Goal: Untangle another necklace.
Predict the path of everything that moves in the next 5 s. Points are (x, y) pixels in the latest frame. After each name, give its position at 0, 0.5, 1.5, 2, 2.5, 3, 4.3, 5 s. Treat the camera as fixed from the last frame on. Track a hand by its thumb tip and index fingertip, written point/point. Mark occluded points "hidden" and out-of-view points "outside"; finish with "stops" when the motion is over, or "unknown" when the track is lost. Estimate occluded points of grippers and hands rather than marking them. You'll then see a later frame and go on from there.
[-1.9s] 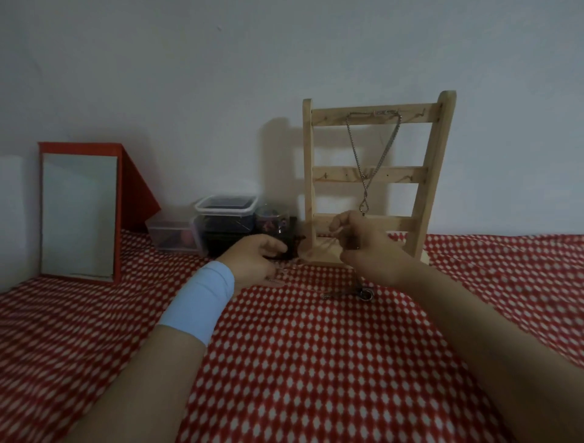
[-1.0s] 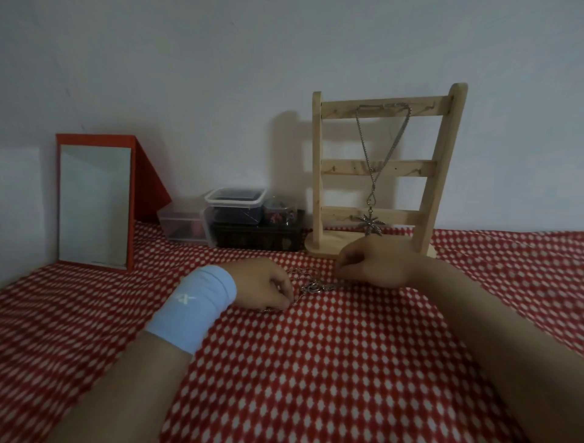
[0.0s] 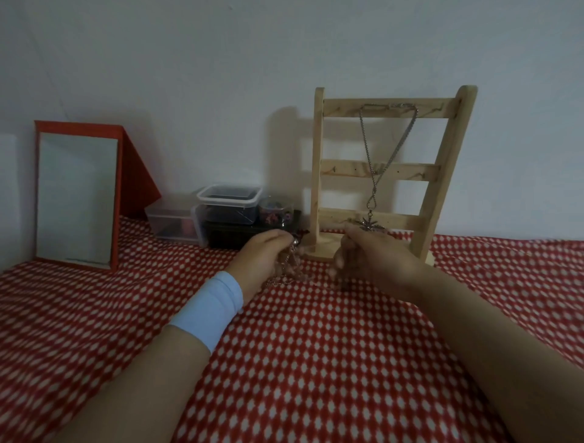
thin chain necklace: (297, 277) (297, 278) (308, 284) (304, 287) (304, 290) (304, 291) (306, 284) (300, 286)
silver necklace with ring pendant: (292, 258) (308, 248) (316, 251) (310, 268) (306, 277) (313, 276) (317, 255) (315, 255)
left hand: (291, 236)/(300, 245) (310, 226)/(320, 230) (311, 221)/(319, 233) (316, 243)/(313, 260) (316, 263)/(319, 248) (320, 258)/(326, 259) (317, 236)/(324, 236) (317, 247)/(322, 240)
right hand: (343, 226)/(344, 253) (323, 265)/(323, 270) (322, 260)/(317, 254) (323, 252)/(320, 250) (316, 255)/(318, 261) (331, 253)/(329, 266) (323, 243)/(321, 259) (322, 254)/(321, 255)

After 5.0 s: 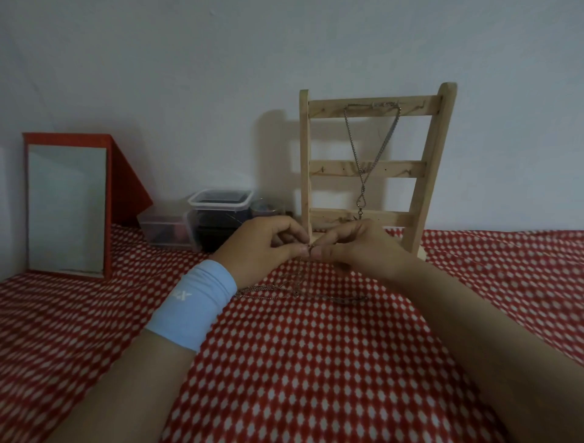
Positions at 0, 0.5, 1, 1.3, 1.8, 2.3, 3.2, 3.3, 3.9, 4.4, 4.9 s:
thin chain necklace: (292, 287) (295, 286) (294, 288) (293, 288) (294, 288) (294, 292) (298, 291) (300, 292) (323, 304) (293, 299) (271, 297)
silver necklace with ring pendant: (306, 256) (307, 255) (305, 256) (309, 257) (308, 257) (298, 256) (311, 259) (310, 261) (351, 309) (359, 337) (359, 337)
left hand: (307, 247)/(312, 240) (301, 250)/(309, 251) (316, 256)/(316, 248) (308, 247)/(312, 253) (309, 256)/(309, 263) (306, 259)/(302, 264) (309, 247)/(308, 249) (306, 249)/(307, 253) (305, 262)/(317, 261) (283, 294)/(281, 290) (262, 279)/(272, 270)
right hand: (312, 254)/(312, 255) (313, 246)/(316, 261) (316, 259)/(315, 262) (312, 246)/(315, 269) (315, 246)/(317, 262) (314, 251)/(316, 248) (316, 252)/(315, 246) (314, 258)/(315, 251) (358, 290)/(348, 310) (330, 299)/(318, 298) (321, 273)/(320, 278)

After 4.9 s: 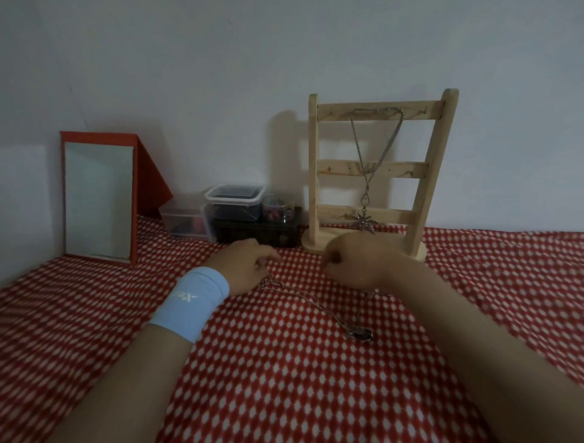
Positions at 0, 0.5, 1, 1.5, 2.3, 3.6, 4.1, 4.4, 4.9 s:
thin chain necklace: (278, 285) (305, 256) (299, 251) (285, 257) (274, 241) (284, 241) stops
left hand: (271, 269)/(281, 261) (284, 237)/(288, 244) (275, 245)/(277, 245) (277, 224)/(280, 229) (240, 214)/(244, 222) (282, 222)/(285, 218) (282, 223)/(290, 220) (284, 222)/(289, 221) (282, 220)/(287, 224)
right hand: (325, 265)/(324, 269) (328, 249)/(340, 270) (352, 228)/(352, 239) (333, 260)/(342, 263) (288, 241)/(283, 260) (295, 230)/(297, 243) (293, 225)/(286, 233) (296, 220)/(288, 232) (297, 225)/(294, 240)

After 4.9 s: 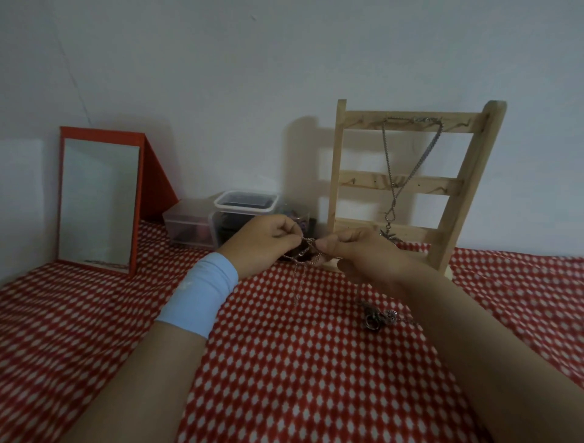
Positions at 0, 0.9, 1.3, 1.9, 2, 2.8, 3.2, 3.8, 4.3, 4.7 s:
thin chain necklace: (303, 258) (312, 252) (310, 243) (312, 246) (312, 247) (310, 250) (307, 269) (311, 265) (308, 265) (314, 266)
left hand: (301, 235)/(307, 240) (313, 248)/(326, 246) (299, 233)/(304, 242) (305, 232)/(296, 247) (304, 250)/(292, 257) (307, 243)/(313, 243) (305, 249)/(308, 258) (306, 241)/(311, 248) (309, 243)/(312, 249) (306, 239)/(313, 245)
right hand: (318, 242)/(314, 259) (324, 227)/(322, 236) (325, 240)/(319, 248) (326, 244)/(322, 250) (326, 247)/(321, 252) (317, 242)/(312, 246) (312, 253)/(308, 248) (313, 249)/(312, 248) (308, 254)/(309, 246) (309, 243)/(304, 236)

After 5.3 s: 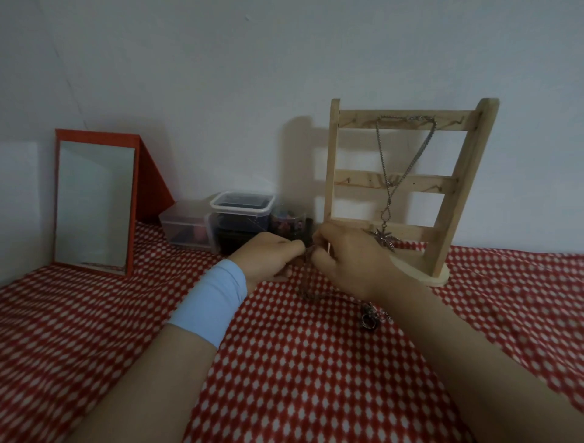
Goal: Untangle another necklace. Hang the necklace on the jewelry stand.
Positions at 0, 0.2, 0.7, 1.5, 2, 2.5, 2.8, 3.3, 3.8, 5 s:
thin chain necklace: (307, 270) (311, 269) (311, 269) (299, 263) (300, 255) (293, 246) (273, 262) (242, 304) (253, 305) (338, 222)
left hand: (305, 247)/(306, 259) (312, 245)/(316, 258) (307, 247)/(305, 256) (299, 226)/(308, 241) (277, 219)/(264, 238) (284, 231)/(257, 273) (259, 228)/(250, 280) (149, 271)/(143, 280) (233, 321)/(229, 316) (347, 219)/(358, 211)
right hand: (311, 249)/(318, 251) (313, 251)/(316, 256) (313, 238)/(308, 244) (297, 244)/(287, 249) (296, 260)/(299, 257) (314, 220)/(306, 251) (284, 251)/(287, 262) (318, 290)/(314, 289) (272, 306)/(260, 298) (332, 239)/(336, 255)

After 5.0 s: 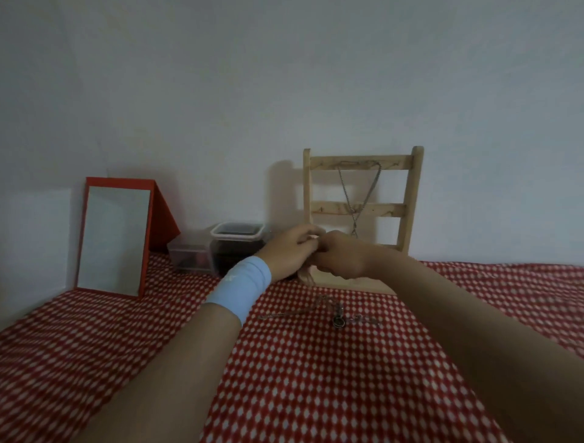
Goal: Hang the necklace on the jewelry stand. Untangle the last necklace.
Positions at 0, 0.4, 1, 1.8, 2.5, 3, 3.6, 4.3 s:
thin chain necklace: (317, 243) (341, 238) (340, 210) (334, 213) stops
silver necklace with ring pendant: (336, 317) (336, 317) (336, 317) (336, 317) (325, 303) (316, 286) (304, 293) (308, 289)
left hand: (318, 239)/(328, 233) (337, 233)/(338, 249) (314, 196)/(308, 215) (313, 275)/(309, 280) (279, 270)/(282, 273) (274, 271)/(270, 285) (302, 280)/(306, 274) (304, 284)/(299, 303)
right hand: (307, 256)/(312, 268) (354, 231)/(362, 243) (379, 201)/(383, 221) (339, 257)/(343, 269) (316, 286)/(315, 291) (315, 276)/(323, 291) (311, 294)/(303, 294) (321, 280)/(315, 286)

